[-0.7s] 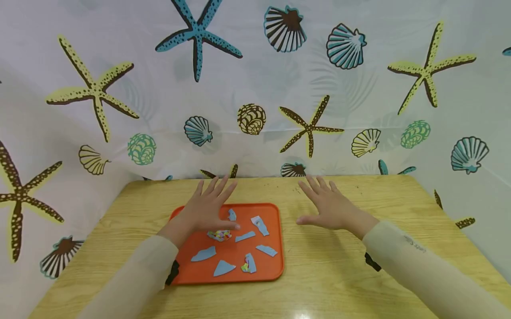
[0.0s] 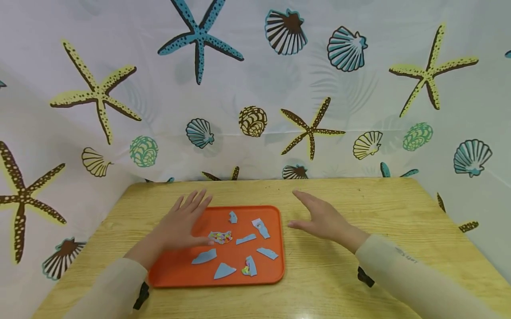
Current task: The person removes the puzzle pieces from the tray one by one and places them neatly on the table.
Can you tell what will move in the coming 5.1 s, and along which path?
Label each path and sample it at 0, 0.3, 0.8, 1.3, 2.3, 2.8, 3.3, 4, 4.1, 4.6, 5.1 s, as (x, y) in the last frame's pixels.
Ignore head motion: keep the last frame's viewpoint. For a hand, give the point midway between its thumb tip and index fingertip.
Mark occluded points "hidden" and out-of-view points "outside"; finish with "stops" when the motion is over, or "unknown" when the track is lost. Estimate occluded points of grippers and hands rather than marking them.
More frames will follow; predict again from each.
light blue puzzle strip with a small printed pattern: (261, 228) (261, 228) (261, 228) (261, 228) (260, 227) (257, 226) (256, 226) (258, 224) (259, 223) (267, 214) (282, 204)
right hand: (274, 202) (266, 206) (255, 214) (249, 222) (247, 225) (248, 223) (250, 222) (252, 220) (252, 219) (259, 212) (272, 201)

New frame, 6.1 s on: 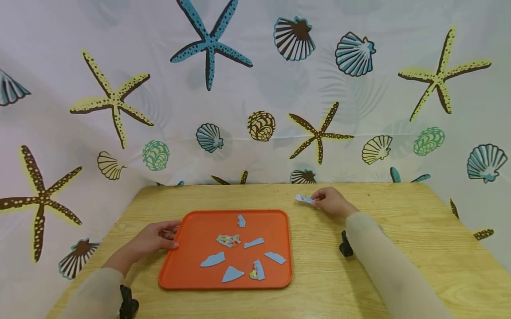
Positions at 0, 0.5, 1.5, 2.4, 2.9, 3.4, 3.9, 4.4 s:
right hand: (293, 197) (290, 197) (290, 197) (291, 195) (288, 196) (278, 202) (269, 221) (264, 238)

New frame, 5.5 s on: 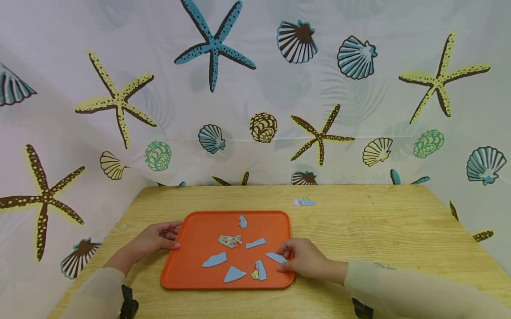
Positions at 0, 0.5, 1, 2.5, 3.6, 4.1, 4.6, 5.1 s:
plain light blue tapered puzzle piece: (276, 258) (276, 259) (276, 260) (295, 227) (307, 211) (305, 210) stops
right hand: (262, 251) (263, 251) (263, 250) (280, 221) (290, 206) stops

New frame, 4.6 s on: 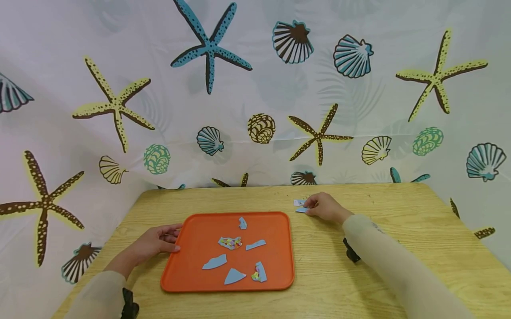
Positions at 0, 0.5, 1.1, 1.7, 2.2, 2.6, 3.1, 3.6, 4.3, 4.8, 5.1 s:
right hand: (287, 204) (286, 204) (286, 204) (286, 204) (285, 203) (281, 206) (271, 215) (259, 225) (246, 234) stops

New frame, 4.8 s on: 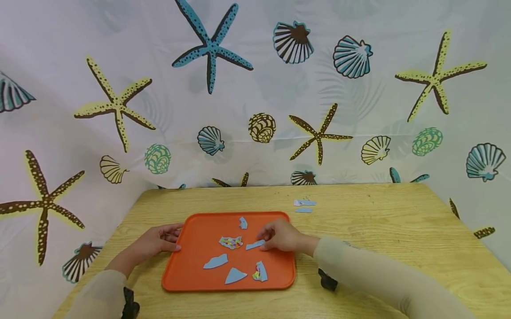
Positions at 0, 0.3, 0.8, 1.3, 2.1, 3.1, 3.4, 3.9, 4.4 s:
narrow plain light blue puzzle strip: (255, 245) (255, 245) (255, 245) (256, 243) (261, 237) (273, 230) (279, 226) (290, 220) (303, 214)
right hand: (245, 235) (245, 236) (245, 236) (246, 234) (251, 228) (262, 223) (267, 219) (278, 214) (288, 209)

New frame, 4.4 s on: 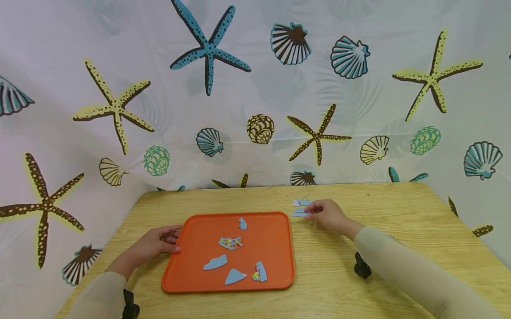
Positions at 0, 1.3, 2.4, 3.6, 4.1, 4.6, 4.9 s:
right hand: (287, 209) (290, 210) (290, 210) (290, 208) (284, 206) (271, 215) (265, 222)

